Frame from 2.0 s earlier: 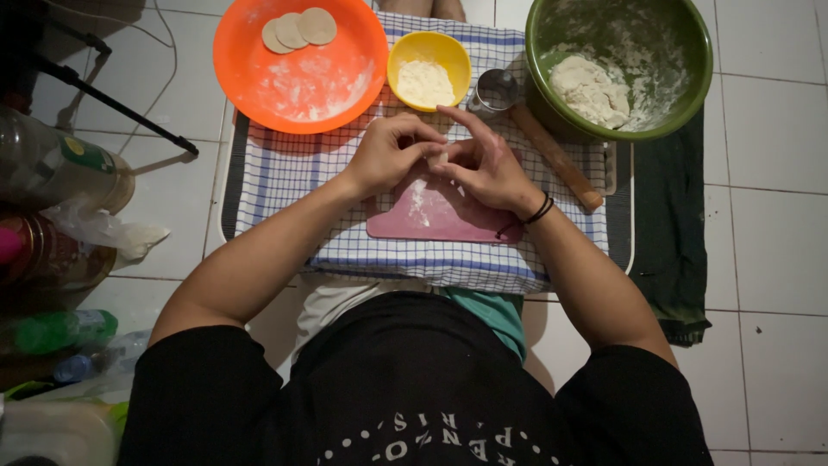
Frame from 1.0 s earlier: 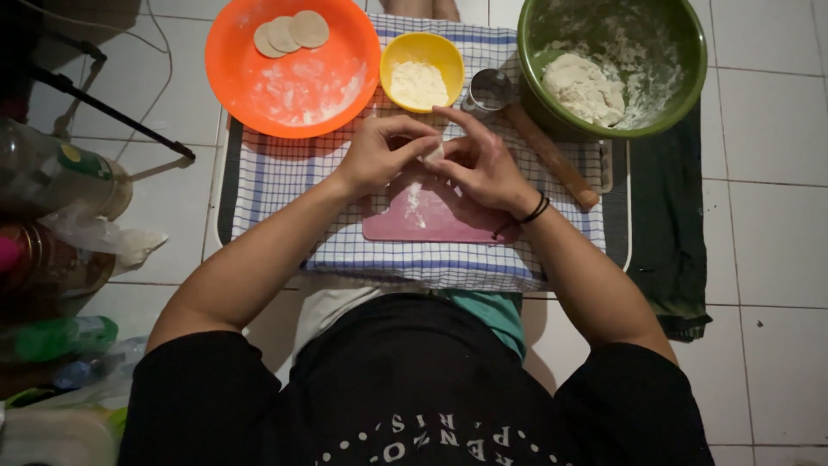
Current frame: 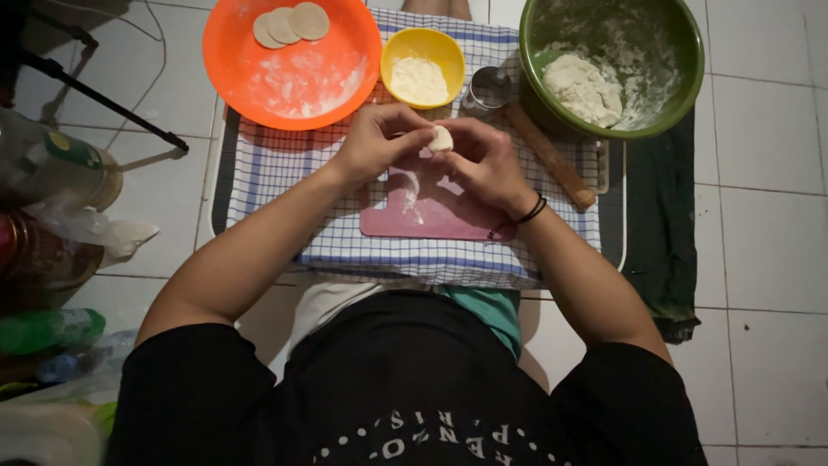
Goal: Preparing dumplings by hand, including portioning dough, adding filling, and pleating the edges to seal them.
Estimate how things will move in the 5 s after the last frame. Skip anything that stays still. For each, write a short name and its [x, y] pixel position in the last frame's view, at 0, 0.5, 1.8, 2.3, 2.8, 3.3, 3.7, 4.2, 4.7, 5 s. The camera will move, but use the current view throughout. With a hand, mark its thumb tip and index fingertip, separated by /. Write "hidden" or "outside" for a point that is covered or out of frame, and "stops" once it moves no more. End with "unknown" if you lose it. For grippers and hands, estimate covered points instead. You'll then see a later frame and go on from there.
left hand: [435, 135]/[431, 125] [442, 166]/[442, 137] [434, 141]/[432, 130] [434, 130]/[434, 120] [440, 129]/[440, 119] [437, 131]/[448, 115] [441, 138]/[445, 122] [436, 128]/[436, 118] [433, 126]/[434, 120] [441, 132]/[442, 126]
right hand: [432, 156]/[430, 124] [437, 149]/[441, 137] [437, 144]/[439, 136] [435, 146]/[438, 122] [433, 147]/[433, 131] [440, 142]/[443, 115] [442, 137]/[448, 106] [439, 135]/[439, 117] [442, 138]/[441, 127] [436, 142]/[438, 129]

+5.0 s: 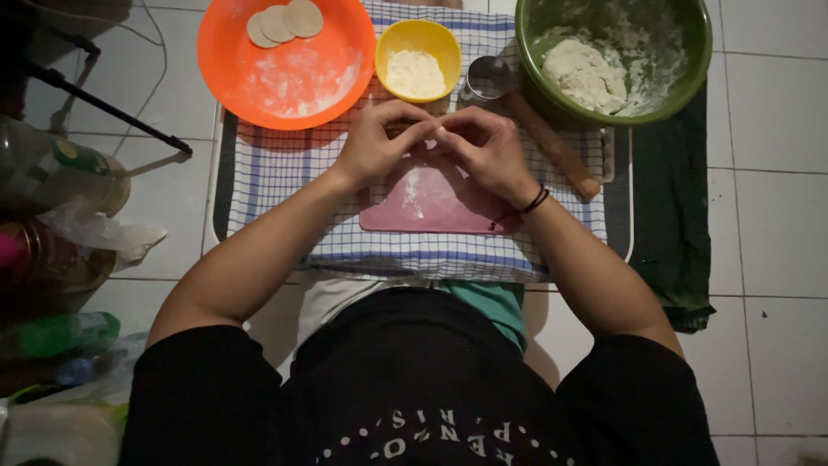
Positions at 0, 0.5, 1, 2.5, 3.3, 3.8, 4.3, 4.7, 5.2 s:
left hand: [437, 128]/[438, 122] [432, 127]/[432, 126] [430, 143]/[432, 130] [434, 136]/[439, 122] [435, 133]/[435, 121] [440, 145]/[432, 130] [429, 126]/[430, 122] stops
right hand: [432, 138]/[434, 125] [425, 148]/[429, 135] [436, 147]/[436, 144] [430, 153]/[428, 150] [427, 150]/[431, 149] [433, 157]/[433, 152] [428, 144]/[432, 148] [428, 147]/[435, 157] [421, 159]/[432, 161]

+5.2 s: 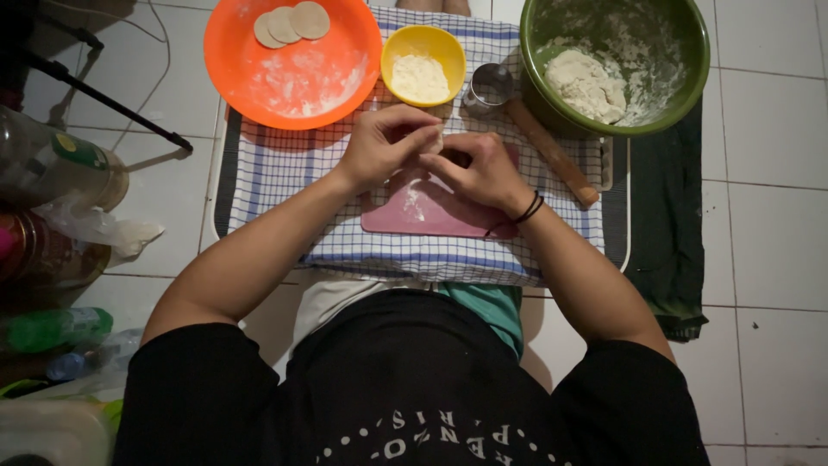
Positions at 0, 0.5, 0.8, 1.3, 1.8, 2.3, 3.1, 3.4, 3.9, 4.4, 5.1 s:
left hand: [437, 134]/[439, 122] [439, 135]/[440, 120] [437, 134]/[437, 124] [435, 133]/[434, 136] [439, 140]/[441, 130] [438, 142]/[437, 138] [440, 138]/[440, 132] [439, 131]/[443, 115] [435, 132]/[437, 120] [440, 142]/[437, 130] [445, 142]/[448, 115]
right hand: [425, 162]/[437, 164] [435, 149]/[437, 149] [428, 155]/[441, 158] [433, 147]/[448, 164] [431, 153]/[451, 171] [428, 159]/[449, 170] [428, 157]/[448, 170] [430, 146]/[443, 162] [432, 152]/[442, 158] stops

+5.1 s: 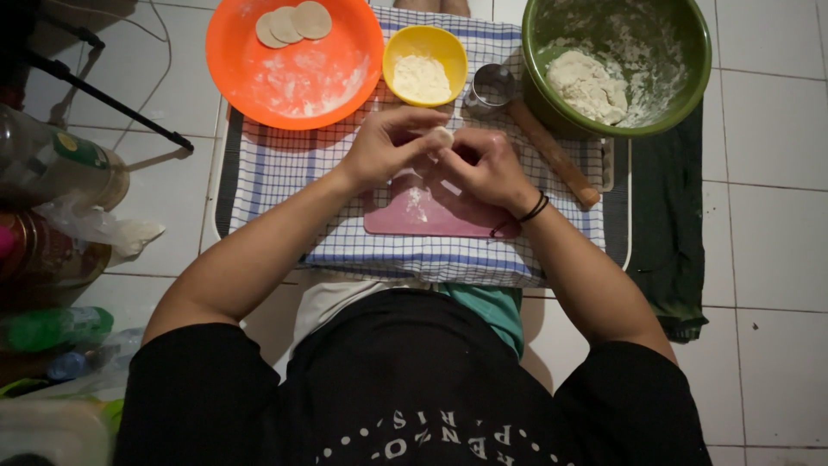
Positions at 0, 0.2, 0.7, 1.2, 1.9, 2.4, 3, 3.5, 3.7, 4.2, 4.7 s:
left hand: [447, 142]/[450, 115] [443, 143]/[446, 126] [443, 137]/[446, 128] [446, 149]/[446, 127] [447, 140]/[447, 117] [444, 139]/[445, 121] [441, 140]/[442, 122] [438, 142]/[436, 128] [441, 145]/[437, 131] [449, 155]/[443, 145] [440, 135]/[440, 135]

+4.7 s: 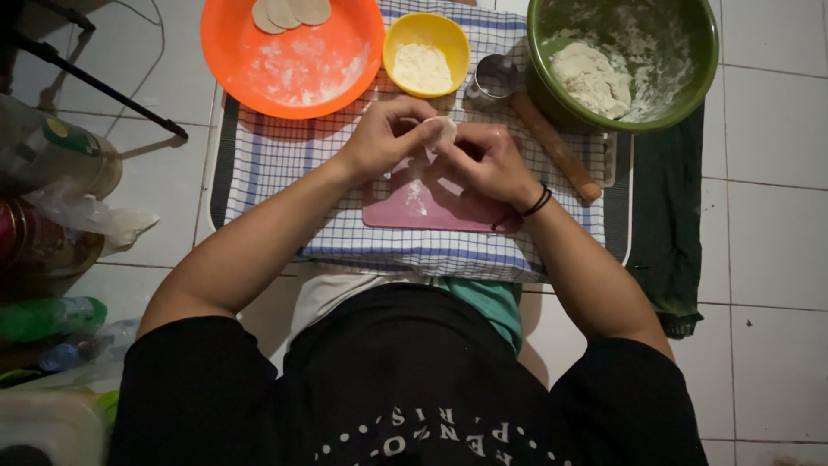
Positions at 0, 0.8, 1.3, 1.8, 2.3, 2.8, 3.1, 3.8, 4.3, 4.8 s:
left hand: [441, 128]/[440, 127] [441, 131]/[437, 129] [440, 129]/[441, 126] [436, 120]/[438, 98] [442, 128]/[442, 119] [442, 139]/[441, 125] [438, 132]/[439, 120] [441, 129]/[444, 116] [444, 139]/[449, 124] [432, 112]/[441, 91]

